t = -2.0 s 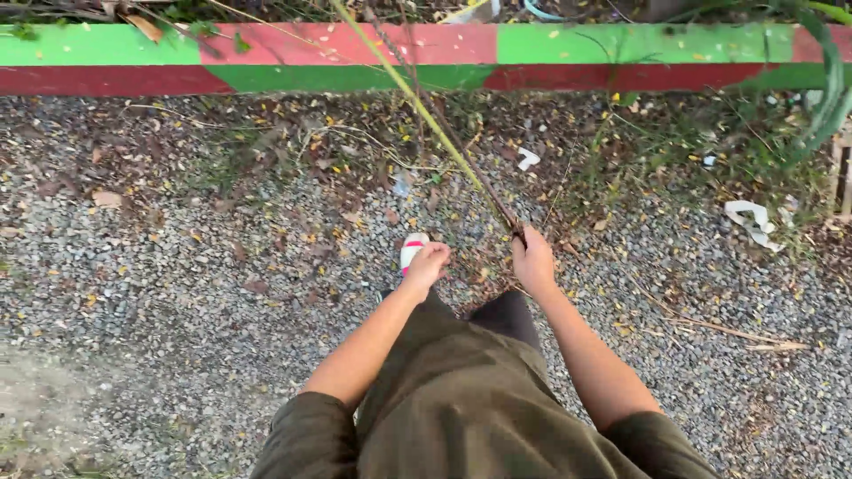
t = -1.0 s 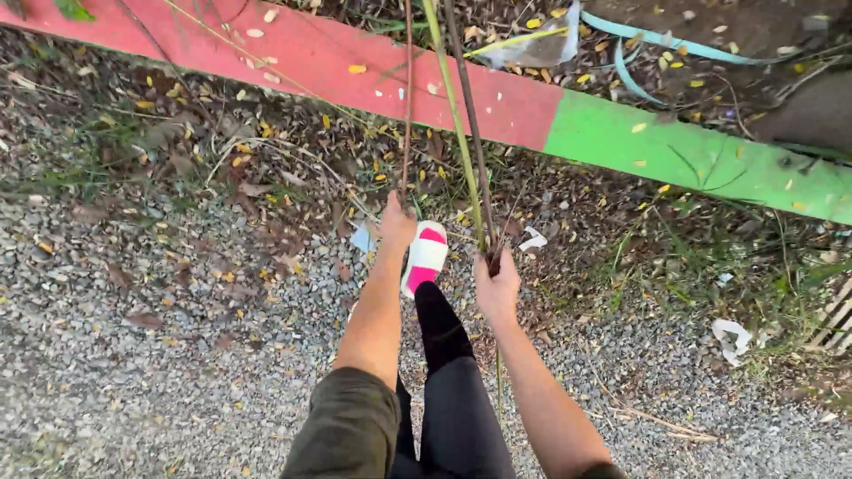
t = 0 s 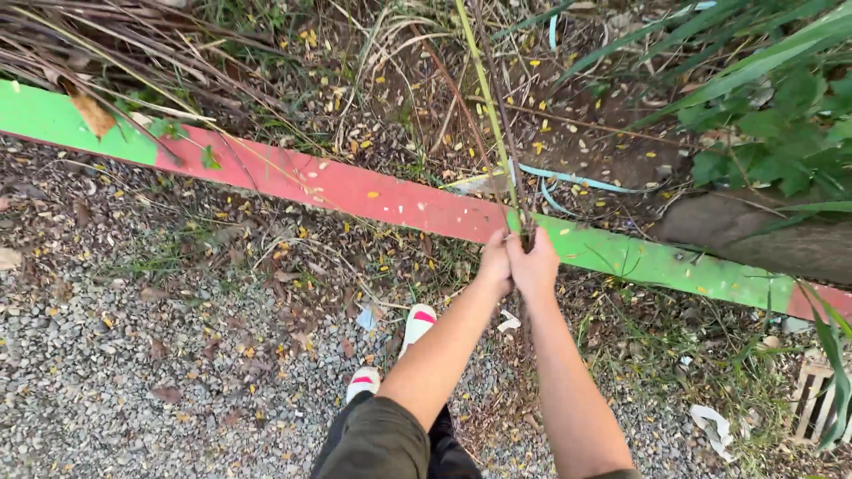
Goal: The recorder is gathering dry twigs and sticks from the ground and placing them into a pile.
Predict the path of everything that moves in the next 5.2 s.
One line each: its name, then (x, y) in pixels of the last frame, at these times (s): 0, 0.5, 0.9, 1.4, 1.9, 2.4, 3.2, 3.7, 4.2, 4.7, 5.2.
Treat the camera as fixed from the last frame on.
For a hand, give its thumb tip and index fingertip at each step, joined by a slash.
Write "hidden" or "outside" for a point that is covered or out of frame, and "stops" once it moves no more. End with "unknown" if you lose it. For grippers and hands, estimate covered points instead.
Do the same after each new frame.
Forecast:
bunch of long green and dark sticks: (499, 133) (514, 137) (419, 237) (175, 140) (24, 164) outside outside outside outside outside outside
reddish-brown stick: (469, 126) (501, 183) (379, 196) outside outside outside outside outside outside hidden hidden
left hand: (517, 234)/(522, 229) (606, 304)/(605, 290) outside/(490, 465) (74, 333)/(181, 263) (14, 201)/(76, 191) outside outside outside outside outside outside
right hand: (511, 235)/(524, 230) (544, 237)/(566, 224) (460, 415)/(482, 400) (269, 410)/(291, 385) (74, 243)/(69, 216) outside outside outside outside outside outside

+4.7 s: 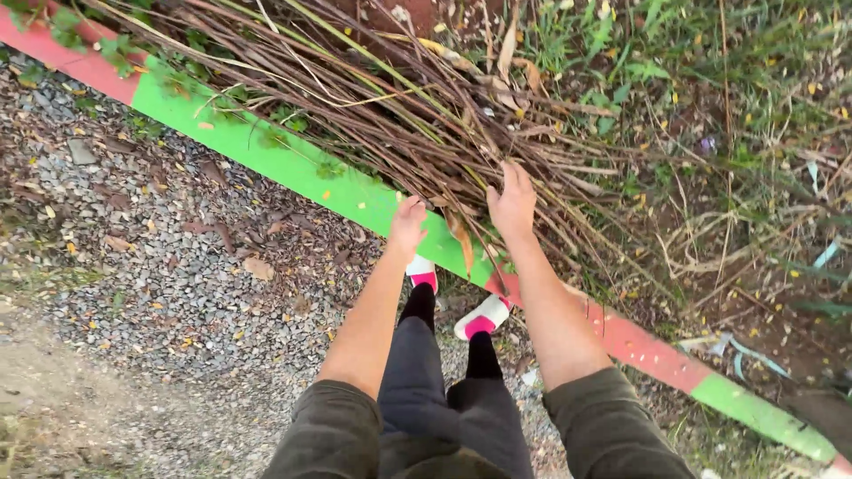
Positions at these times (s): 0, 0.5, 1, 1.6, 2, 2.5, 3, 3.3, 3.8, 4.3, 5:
left hand: (421, 206)/(419, 198) (454, 305)/(458, 296) (495, 343)/(496, 336) (595, 418)/(594, 412) (671, 462)/(667, 452) outside (714, 441)/(710, 430) (751, 384)/(742, 375) outside outside (703, 272)/(697, 269)
right hand: (491, 188)/(503, 161) (484, 323)/(498, 301) (519, 378)/(532, 359) (605, 452)/(610, 434) outside/(686, 475) outside (712, 466)/(714, 450) (754, 411)/(753, 397) outside (799, 351)/(796, 347) (709, 282)/(714, 278)

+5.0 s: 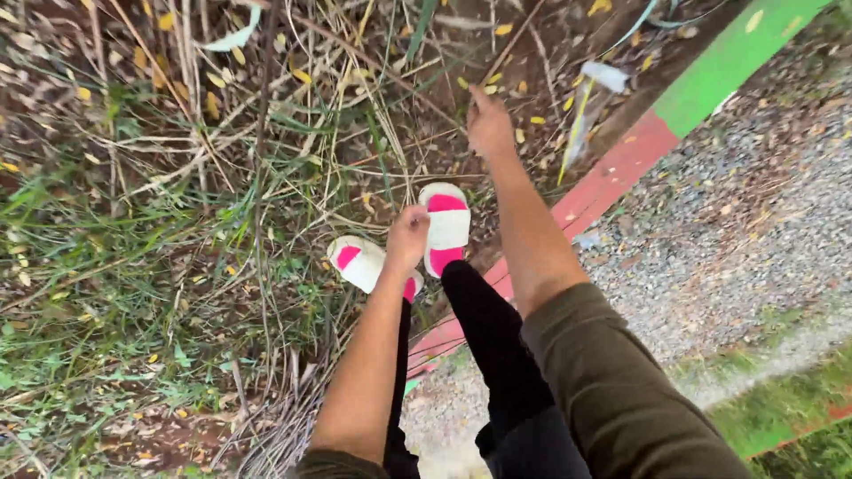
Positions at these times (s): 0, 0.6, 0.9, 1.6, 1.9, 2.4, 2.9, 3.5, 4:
straight light-brown stick: (366, 60) (366, 60) (366, 60) (142, 259) outside hidden hidden hidden outside
slightly curved brown stick: (519, 32) (515, 80) (503, 86) (536, 193) (605, 416) hidden hidden hidden outside
left hand: (423, 217)/(422, 210) (428, 205)/(427, 196) (425, 190)/(427, 177) (314, 464)/(304, 423) outside outside outside outside outside
right hand: (473, 109)/(471, 85) (471, 144)/(475, 128) (460, 147)/(466, 137) (625, 284)/(640, 259) (452, 429)/(462, 408) outside unknown

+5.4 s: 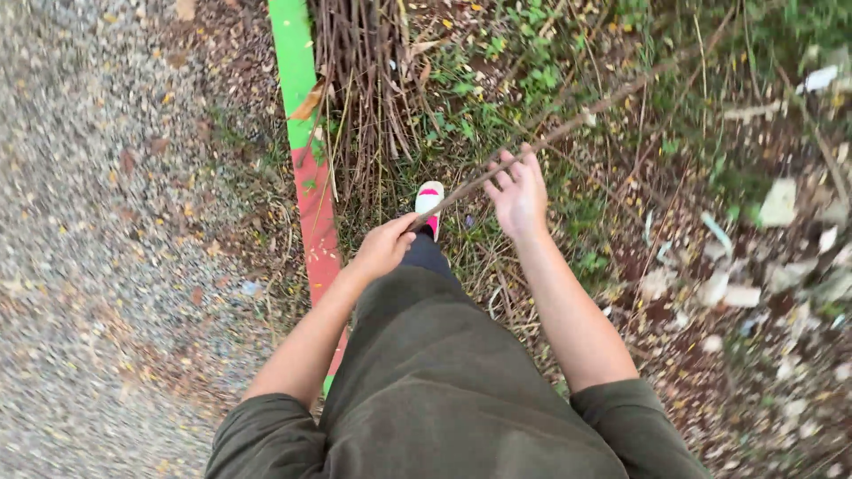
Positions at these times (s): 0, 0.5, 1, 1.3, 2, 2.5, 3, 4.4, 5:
straight light-brown stick: (572, 124) (371, 69) (342, 62) (340, 68) (359, 63) hidden hidden hidden hidden
slightly curved brown stick: (526, 133) (364, 77) (339, 70) (338, 75) (359, 72) hidden hidden hidden hidden
left hand: (414, 238)/(420, 216) (365, 178)/(360, 161) (356, 157)/(350, 145) (349, 158)/(340, 146) (403, 182)/(396, 169) (440, 184)/(440, 175) (448, 175)/(448, 165) (483, 132)/(481, 129) (493, 106)/(489, 101)
right hand: (520, 166)/(529, 145) (435, 138)/(435, 129) (464, 152)/(462, 147) (460, 163)/(458, 156) (476, 188)/(473, 183) (498, 200)/(496, 191) (519, 190)/(519, 180) (532, 153)/(533, 151) (523, 153)/(532, 144)

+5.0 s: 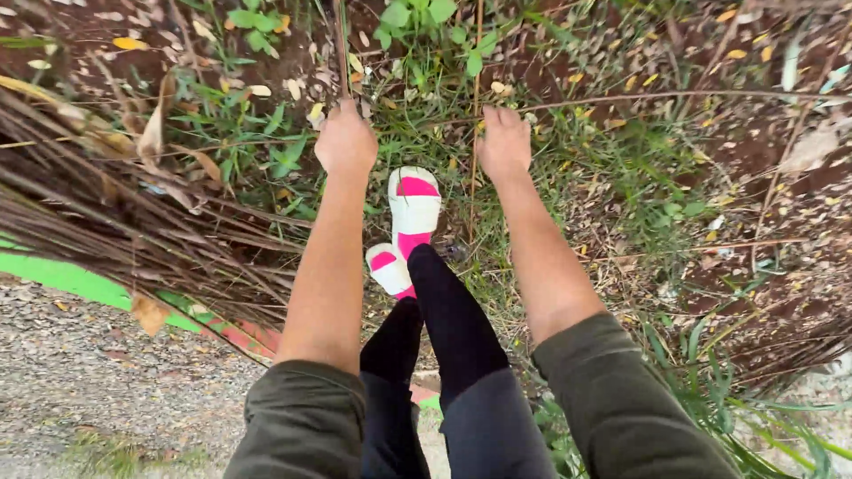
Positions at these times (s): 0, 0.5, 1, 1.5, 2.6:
long thin brown twig: (632, 96) (608, 99) (597, 102) (646, 225) (132, 252)
left hand: (365, 119)/(349, 111) (368, 105)/(352, 87) (343, 154)/(331, 152) (438, 221)/(430, 205) (289, 402)/(284, 391)
right hand: (481, 142)/(488, 108) (458, 122)/(482, 86) (459, 125)/(479, 93) (552, 210)/(560, 206) (185, 361)/(182, 342)

